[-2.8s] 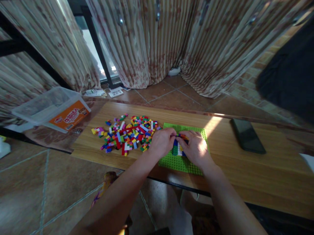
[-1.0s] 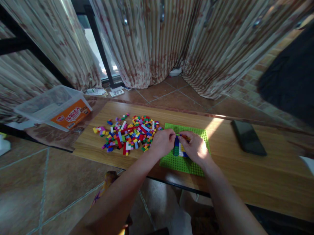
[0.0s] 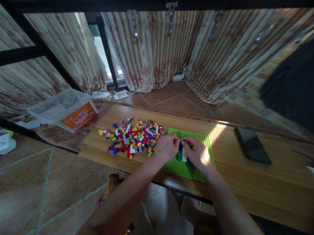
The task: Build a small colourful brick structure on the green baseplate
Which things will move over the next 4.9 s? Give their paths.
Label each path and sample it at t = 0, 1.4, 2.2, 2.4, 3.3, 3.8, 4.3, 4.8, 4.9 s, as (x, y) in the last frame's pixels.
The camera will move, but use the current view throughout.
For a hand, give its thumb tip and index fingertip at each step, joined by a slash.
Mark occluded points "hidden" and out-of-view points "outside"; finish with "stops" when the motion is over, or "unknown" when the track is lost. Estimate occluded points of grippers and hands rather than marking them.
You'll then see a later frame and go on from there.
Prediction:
small blue brick: hidden (181, 137) (184, 142) (184, 142) (183, 142) stops
left hand: (177, 140)/(178, 143) (179, 137)/(181, 136) (176, 139)/(178, 138) (178, 139)/(180, 138) (182, 140)/(183, 141) (182, 140)/(183, 141) (175, 135)/(178, 137) (162, 125)/(164, 128) (160, 125)/(163, 127)
right hand: (183, 141)/(181, 140) (184, 142)/(181, 138) (188, 143)/(185, 143) (186, 143)/(184, 143) (186, 139)/(186, 139) (185, 140)/(184, 141) (186, 141)/(184, 141) (171, 145)/(168, 144) (162, 150)/(159, 150)

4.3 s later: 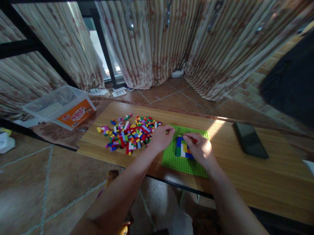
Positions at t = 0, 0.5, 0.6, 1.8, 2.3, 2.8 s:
left hand: (174, 130)/(176, 132) (160, 121)/(163, 124) (159, 121)/(162, 123) (158, 122)/(162, 125) (162, 124)/(164, 126) (162, 124)/(164, 126)
right hand: (184, 136)/(183, 137) (170, 140)/(167, 140) (160, 146)/(158, 146) (193, 135)/(191, 135) (193, 137)/(190, 138) (189, 138)/(188, 138)

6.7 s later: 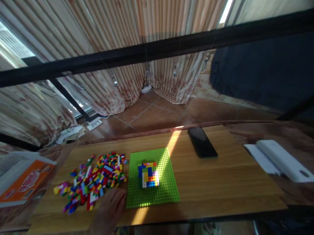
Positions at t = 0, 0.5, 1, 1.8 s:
left hand: (123, 197)/(128, 194) (125, 196)/(128, 194) (74, 203)/(73, 194) (77, 183)/(77, 177)

